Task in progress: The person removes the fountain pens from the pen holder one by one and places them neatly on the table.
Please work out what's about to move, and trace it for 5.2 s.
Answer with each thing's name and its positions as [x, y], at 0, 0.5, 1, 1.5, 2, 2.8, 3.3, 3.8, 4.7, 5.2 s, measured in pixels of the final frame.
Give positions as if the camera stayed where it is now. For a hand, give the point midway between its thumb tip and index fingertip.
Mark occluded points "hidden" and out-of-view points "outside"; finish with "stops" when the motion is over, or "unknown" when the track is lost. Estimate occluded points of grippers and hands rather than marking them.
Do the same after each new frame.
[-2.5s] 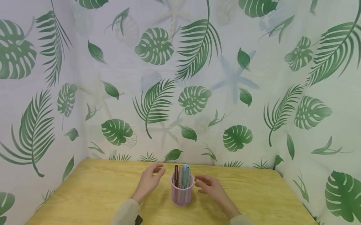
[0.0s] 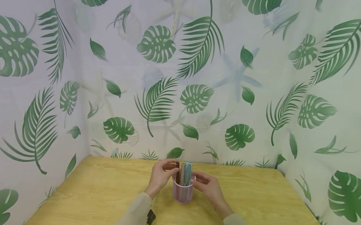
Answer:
dark red fountain pen: [178, 176] [178, 173] [176, 170] [175, 166] [172, 165] [168, 171] [166, 177] [160, 185] [157, 189] [156, 190]
left hand: [184, 161] [183, 157] [182, 152] [178, 147] [177, 145] [174, 149] [174, 155] [170, 165] [166, 170] [166, 171]

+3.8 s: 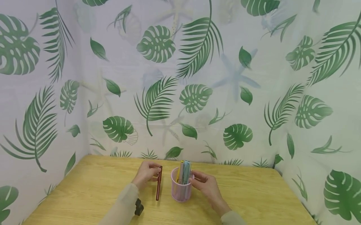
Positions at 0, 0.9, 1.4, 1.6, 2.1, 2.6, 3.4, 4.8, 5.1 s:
dark red fountain pen: [159, 183] [155, 187] [154, 188] [154, 188] [154, 188] [154, 192] stops
left hand: [168, 163] [165, 169] [165, 170] [164, 170] [163, 170] [161, 167] [170, 158] [187, 159] [189, 160]

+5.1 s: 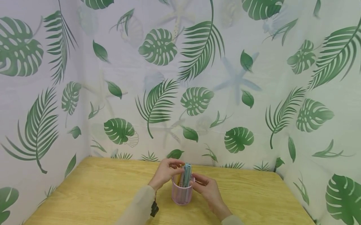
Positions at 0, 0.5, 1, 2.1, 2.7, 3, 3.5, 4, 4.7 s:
pale pink fountain pen: [183, 178] [181, 178] [179, 179] [179, 181] [178, 181] [177, 180] [178, 179] [177, 176] [175, 169]
left hand: [190, 162] [188, 163] [187, 163] [188, 165] [187, 166] [186, 165] [186, 165] [184, 159] [181, 151]

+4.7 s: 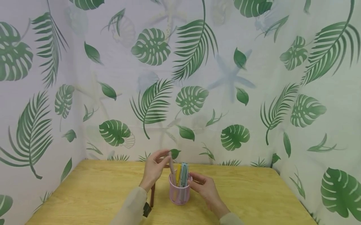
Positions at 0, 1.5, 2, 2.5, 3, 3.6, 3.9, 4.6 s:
pale pink fountain pen: [172, 169] [161, 162] [161, 168] [158, 173] [154, 178] [148, 184] [147, 186] [146, 191]
left hand: [177, 150] [165, 143] [165, 148] [164, 152] [161, 157] [158, 164] [156, 167] [156, 171]

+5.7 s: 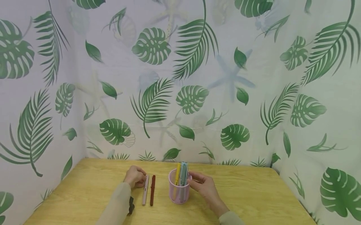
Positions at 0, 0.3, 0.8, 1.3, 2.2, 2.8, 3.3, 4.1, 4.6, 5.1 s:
left hand: [154, 171] [154, 170] [159, 164] [167, 161] [182, 157] [188, 160] [191, 161] [189, 162] [188, 164] [189, 165]

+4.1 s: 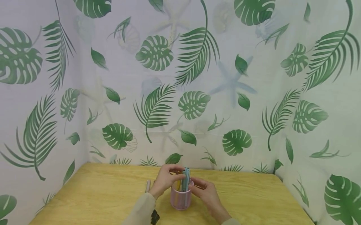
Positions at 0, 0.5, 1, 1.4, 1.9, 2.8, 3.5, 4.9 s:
mint green fountain pen: [184, 181] [184, 181] [185, 182] [183, 180] [176, 174] [155, 172] [146, 179] [138, 194]
left hand: [190, 167] [190, 169] [191, 170] [189, 164] [179, 153] [159, 151] [154, 159] [148, 175]

